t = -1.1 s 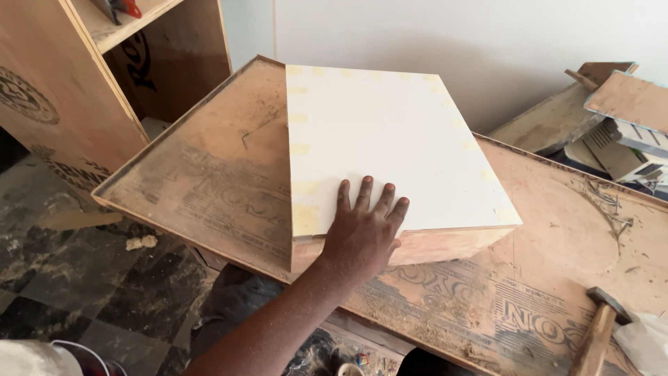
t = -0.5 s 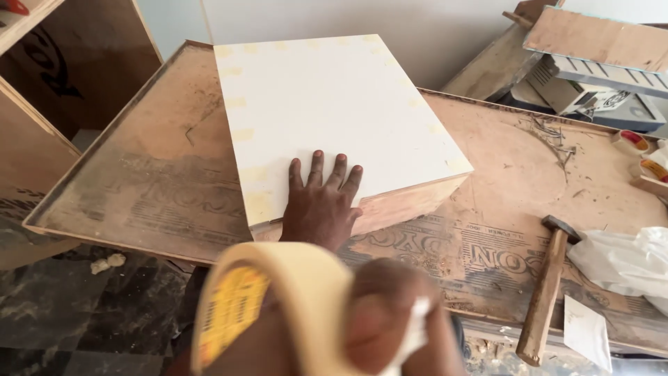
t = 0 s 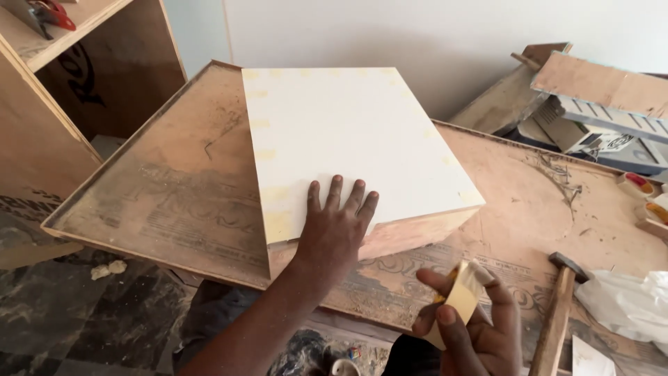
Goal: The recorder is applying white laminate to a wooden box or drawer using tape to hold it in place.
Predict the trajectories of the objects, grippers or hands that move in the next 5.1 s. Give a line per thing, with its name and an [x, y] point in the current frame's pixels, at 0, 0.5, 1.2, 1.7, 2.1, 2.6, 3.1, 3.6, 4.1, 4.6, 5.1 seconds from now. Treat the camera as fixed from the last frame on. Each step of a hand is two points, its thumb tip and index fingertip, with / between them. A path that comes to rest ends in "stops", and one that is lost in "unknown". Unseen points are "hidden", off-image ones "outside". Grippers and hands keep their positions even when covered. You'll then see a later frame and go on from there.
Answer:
roll of masking tape: [455, 301] [415, 293] [384, 296] [384, 303] [379, 308] [486, 169] [434, 151] [444, 152] [448, 151] [444, 149] [457, 148]
left hand: [349, 235]/[372, 191] [317, 175]/[292, 132] [334, 200]/[319, 156] [362, 116]/[341, 75] [378, 159]/[354, 123] [372, 134]/[352, 106] [415, 126]/[405, 104] [362, 139]/[347, 110] [379, 172]/[374, 141] [353, 113]/[334, 88] [393, 156]/[389, 129]
right hand: [448, 307]/[466, 271] [413, 285]/[428, 257] [375, 298]/[391, 282] [388, 298]/[395, 277] [386, 304]/[392, 289] [449, 178]/[448, 152] [405, 171]/[394, 155] [413, 174]/[401, 157] [416, 170]/[403, 154] [414, 167]/[403, 147] [418, 160]/[412, 138]

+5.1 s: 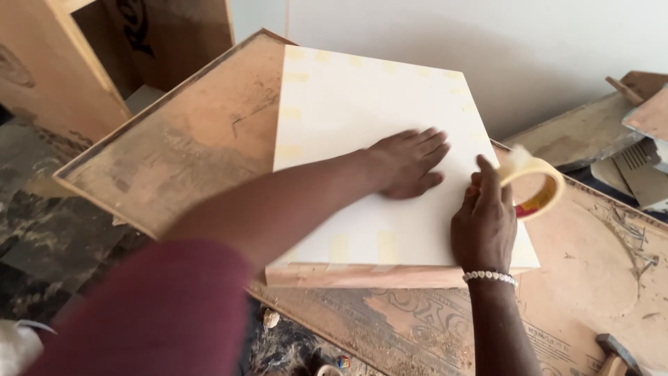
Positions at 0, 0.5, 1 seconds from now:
left hand: [444, 179]/[445, 145] [384, 81]/[360, 41] [421, 241]/[430, 176]
right hand: [475, 191]/[474, 163] [458, 189]/[482, 161] [461, 199]/[468, 169]

